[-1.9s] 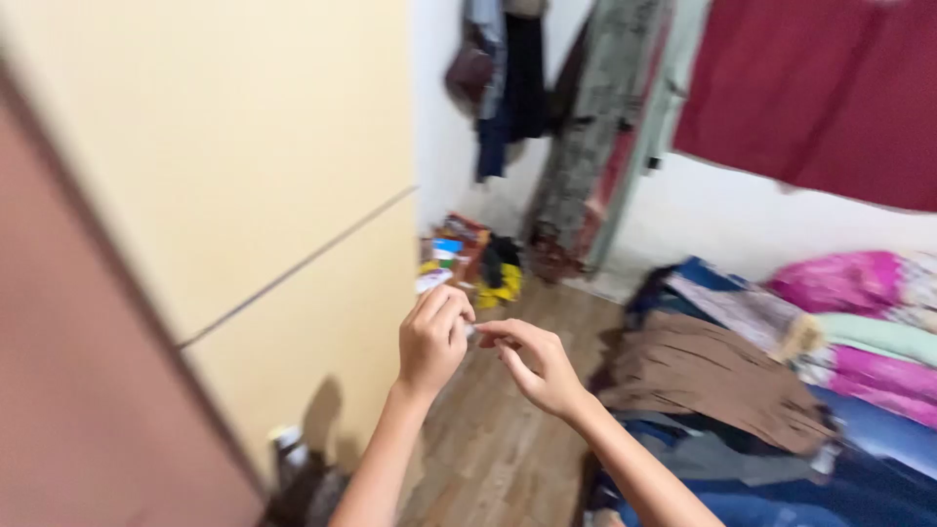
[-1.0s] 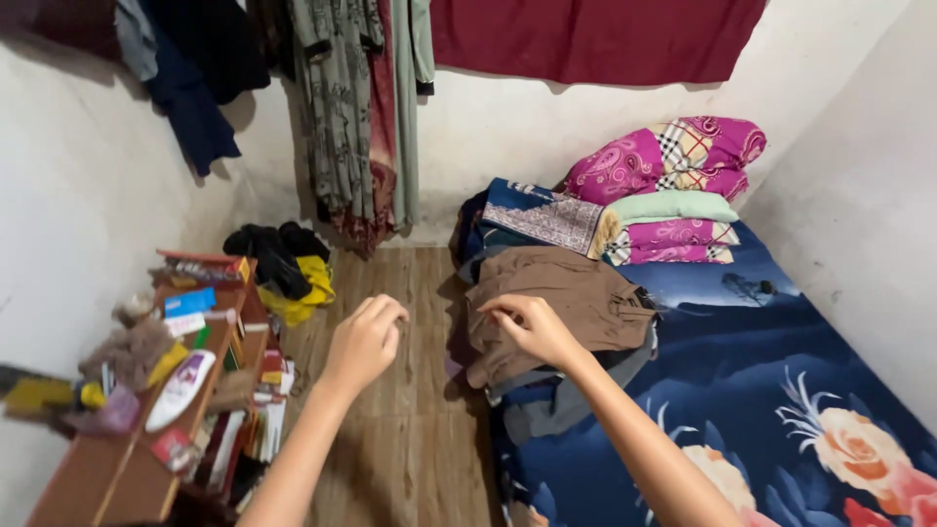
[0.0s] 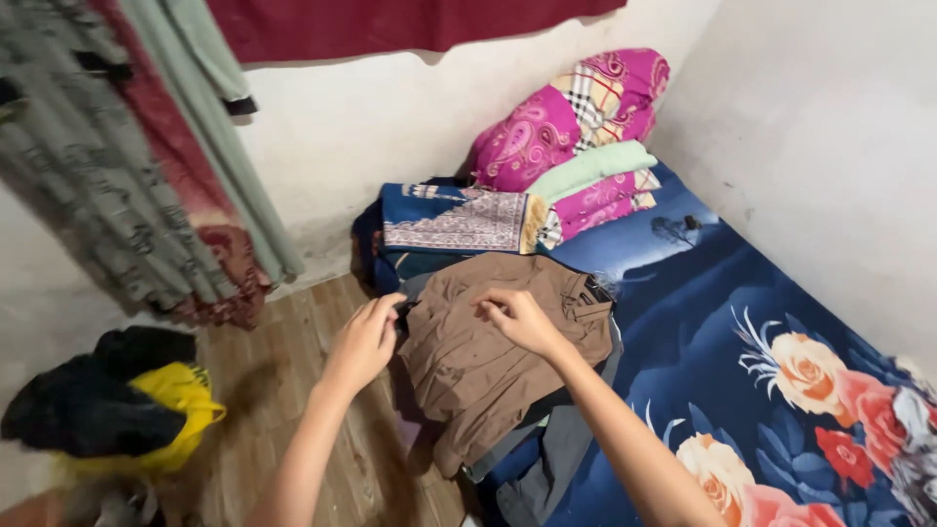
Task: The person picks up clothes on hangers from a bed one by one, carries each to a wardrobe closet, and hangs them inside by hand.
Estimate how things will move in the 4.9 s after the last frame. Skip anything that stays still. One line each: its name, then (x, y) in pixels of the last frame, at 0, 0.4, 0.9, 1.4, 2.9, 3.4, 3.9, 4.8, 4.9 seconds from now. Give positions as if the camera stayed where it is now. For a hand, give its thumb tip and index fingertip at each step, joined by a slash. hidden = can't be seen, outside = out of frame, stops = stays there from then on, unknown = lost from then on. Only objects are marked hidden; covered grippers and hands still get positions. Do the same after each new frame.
brown button-up shirt on hanger: (495, 334) (495, 334) (495, 334) (495, 334) (508, 319) (501, 297) (493, 278) (520, 387) (533, 436)
left hand: (390, 322)/(400, 297) (383, 264)/(392, 244) (417, 284)/(430, 274) (470, 338)/(480, 331) (520, 284)/(544, 268) (520, 246)/(541, 229) (508, 200)/(511, 200) (619, 285)/(616, 287) (649, 356)/(644, 350)
right hand: (486, 304)/(477, 305) (472, 271)/(465, 270) (509, 310)/(522, 288) (548, 356)/(563, 340) (576, 309)/(577, 319) (563, 286)/(565, 300) (588, 300)/(588, 324) outside outside

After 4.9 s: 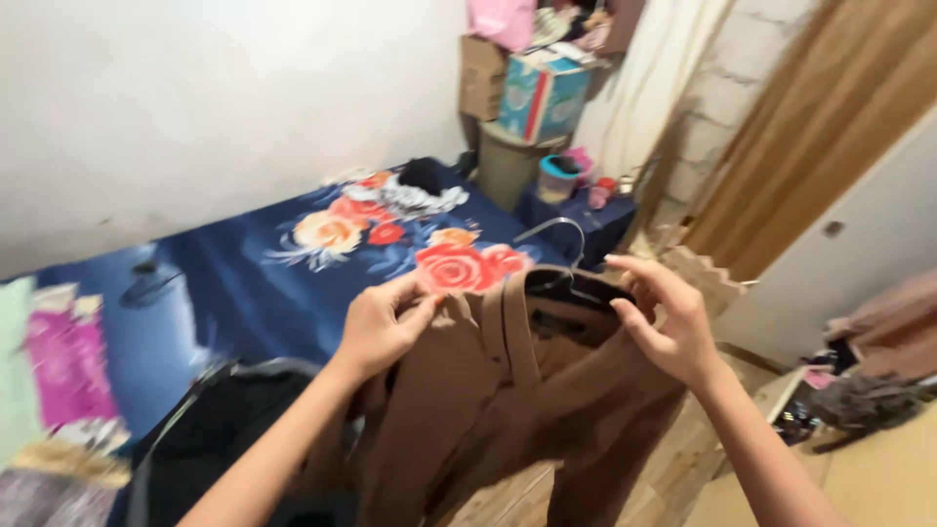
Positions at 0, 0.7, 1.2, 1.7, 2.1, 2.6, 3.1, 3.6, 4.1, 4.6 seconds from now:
brown button-up shirt on hanger: (490, 395) (706, 358) (735, 303) (797, 269) (855, 237) (879, 216) (920, 216) outside outside outside
left hand: (435, 299)/(425, 304) (650, 255)/(644, 259) (712, 210)/(704, 209) (799, 183)/(791, 183) (858, 156)/(850, 155) (882, 153)/(886, 151) outside outside outside outside
right hand: (620, 303)/(616, 264) (838, 287)/(848, 280) (854, 262)/(862, 249) (904, 241)/(909, 243) outside outside outside outside outside outside

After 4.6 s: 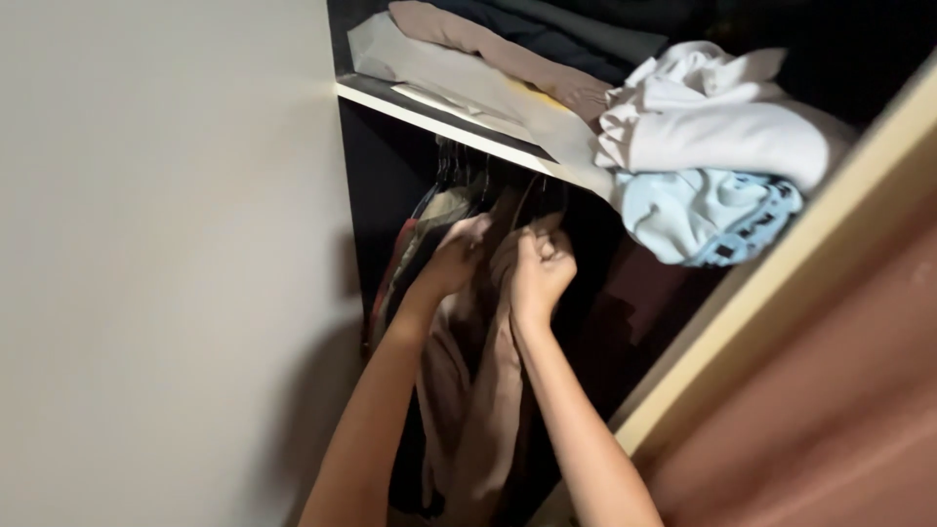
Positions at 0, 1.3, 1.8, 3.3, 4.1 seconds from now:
brown button-up shirt on hanger: (483, 388) (467, 338) (467, 333) (453, 360) hidden
left hand: (480, 240)/(484, 221) (474, 204)/(473, 192) (452, 194)/(448, 178) (566, 357)/(583, 340) outside
right hand: (525, 230)/(530, 243) (480, 208)/(490, 189) (465, 206)/(469, 189) (572, 427)/(602, 354) unknown

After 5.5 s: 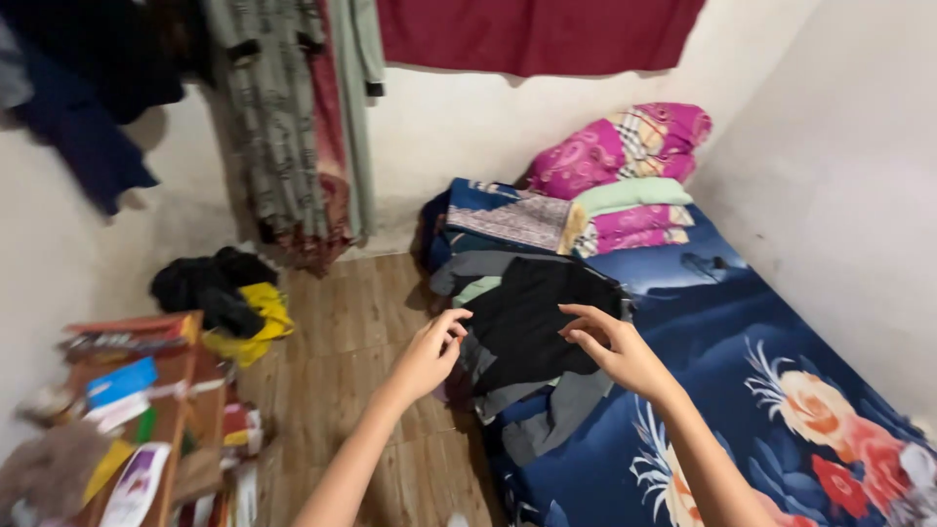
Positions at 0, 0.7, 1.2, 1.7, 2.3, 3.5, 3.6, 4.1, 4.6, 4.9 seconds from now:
black short-sleeved shirt on hanger: (534, 319) (534, 319) (534, 319) (534, 319) (552, 322) (564, 291) (575, 279) (623, 215) (595, 217) (580, 265)
left hand: (459, 342)/(467, 315) (506, 221)/(515, 204) (515, 229)/(524, 220) (514, 268)/(523, 265) (581, 270)/(593, 263) (591, 232)/(589, 232) (597, 219)/(595, 218) (625, 143)/(629, 144) (623, 137)/(626, 138) (636, 188)/(642, 192)
right hand: (574, 334)/(563, 306) (607, 212)/(603, 202) (619, 242)/(619, 237) (583, 299)/(593, 291) (611, 310)/(628, 299) (643, 286)/(648, 284) (652, 281)/(656, 276) (676, 213)/(684, 200) (653, 210)/(660, 204) (639, 253)/(644, 248)

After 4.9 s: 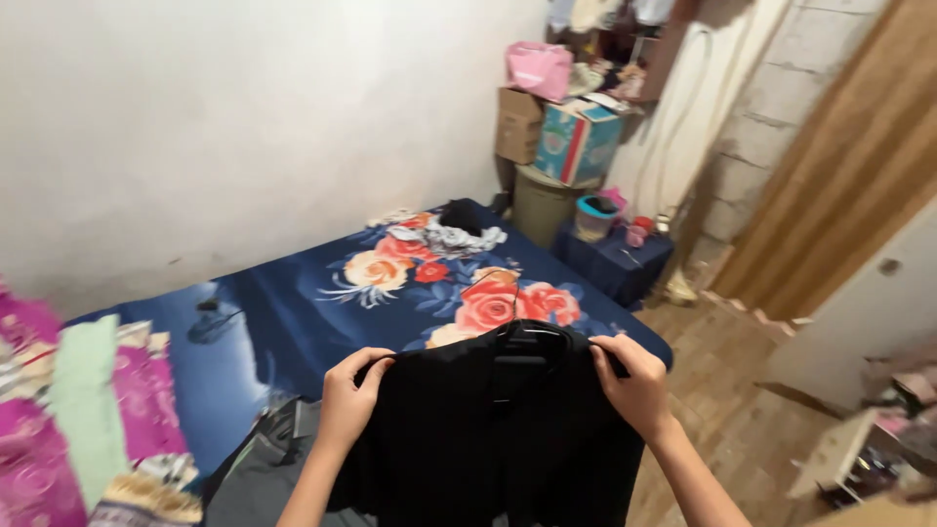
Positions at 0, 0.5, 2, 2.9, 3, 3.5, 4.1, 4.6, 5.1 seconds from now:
black short-sleeved shirt on hanger: (490, 439) (614, 394) (822, 289) outside outside outside outside outside outside
left hand: (386, 360)/(389, 354) (504, 317)/(510, 316) (823, 213)/(821, 213) outside outside outside outside outside outside
right hand: (595, 346)/(596, 339) (758, 335)/(761, 328) outside outside outside outside outside outside outside

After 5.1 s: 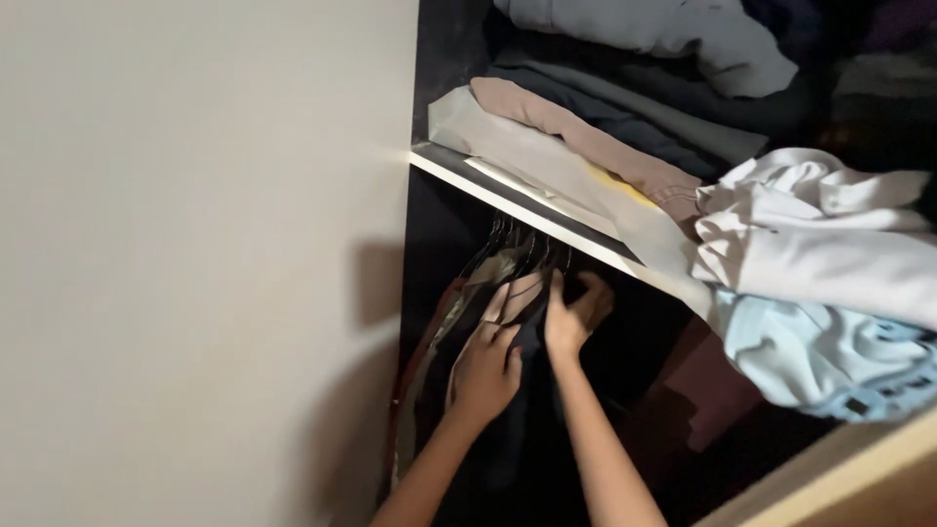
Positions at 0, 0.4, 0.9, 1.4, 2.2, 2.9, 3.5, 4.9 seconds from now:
black short-sleeved shirt on hanger: (520, 432) (512, 435) (506, 418) (505, 434) (508, 444) (508, 444) (508, 444) hidden
left hand: (516, 352)/(515, 325) (527, 329)/(527, 283) (499, 317)/(501, 284) (511, 355)/(517, 332) (526, 401)/(525, 367) (606, 479)/(622, 478) outside unknown
right hand: (554, 277)/(578, 276) (539, 278)/(550, 261) (511, 246)/(531, 226) (529, 272)/(555, 251) (526, 315)/(561, 281) (615, 483)/(617, 474) outside unknown

